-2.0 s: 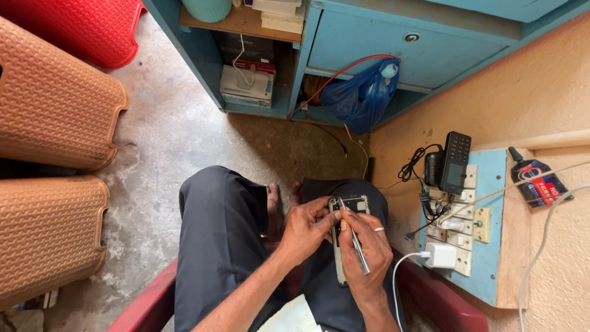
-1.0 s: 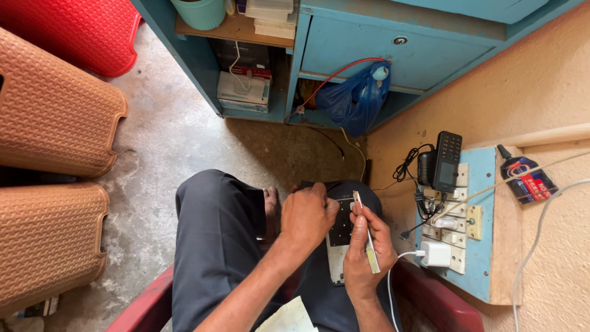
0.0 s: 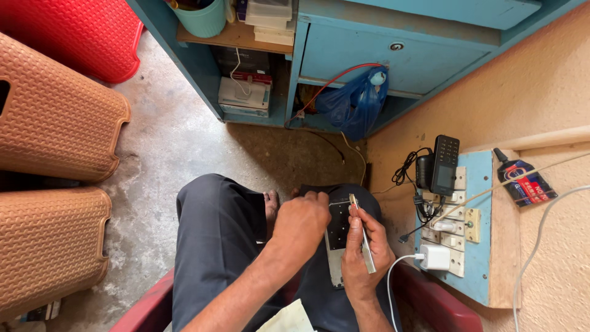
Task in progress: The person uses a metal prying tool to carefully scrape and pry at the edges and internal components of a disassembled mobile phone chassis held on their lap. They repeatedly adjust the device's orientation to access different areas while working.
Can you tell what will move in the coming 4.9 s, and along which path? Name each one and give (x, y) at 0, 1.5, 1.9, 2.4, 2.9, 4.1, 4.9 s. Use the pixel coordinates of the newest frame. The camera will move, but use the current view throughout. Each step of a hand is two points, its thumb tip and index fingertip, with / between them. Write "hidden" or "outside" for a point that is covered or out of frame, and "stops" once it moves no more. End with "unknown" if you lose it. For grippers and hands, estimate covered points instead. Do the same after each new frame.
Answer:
disassembled phone chassis: (343, 243) (341, 242) (339, 241) (338, 241) (339, 243) (331, 246) (331, 244)
left hand: (322, 213)/(317, 207) (326, 208)/(326, 201) (319, 210)/(319, 203) (318, 220)/(313, 216) (336, 221)/(329, 214) (330, 216)/(331, 209) (330, 217)/(330, 209)
right hand: (354, 220)/(358, 209) (352, 220)/(358, 204) (353, 218)/(358, 203) (351, 217)/(356, 202) (343, 222)/(346, 207) (342, 221)/(343, 210) (338, 220)/(341, 211)

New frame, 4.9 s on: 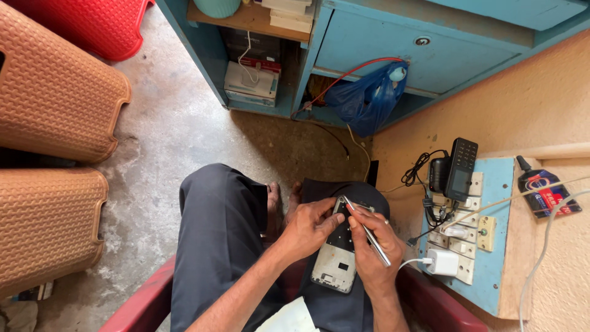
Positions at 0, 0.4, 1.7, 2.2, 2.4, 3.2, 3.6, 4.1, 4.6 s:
metal prying tool: (368, 233) (379, 235) (375, 234) (374, 233) (389, 238) (387, 248) (382, 248) (382, 246) (387, 248)
left hand: (342, 217)/(341, 209) (345, 212)/(340, 198) (344, 206)/(339, 204) (318, 192)/(315, 181) (343, 223)/(337, 209) (343, 228)/(337, 220) stops
right hand: (351, 221)/(354, 212) (367, 221)/(368, 214) (362, 219)/(366, 212) (364, 218)/(366, 204) (381, 224)/(378, 208) (376, 229)/(381, 220) (369, 229)/(375, 218) (373, 227)/(378, 218) (380, 228)/(383, 219)

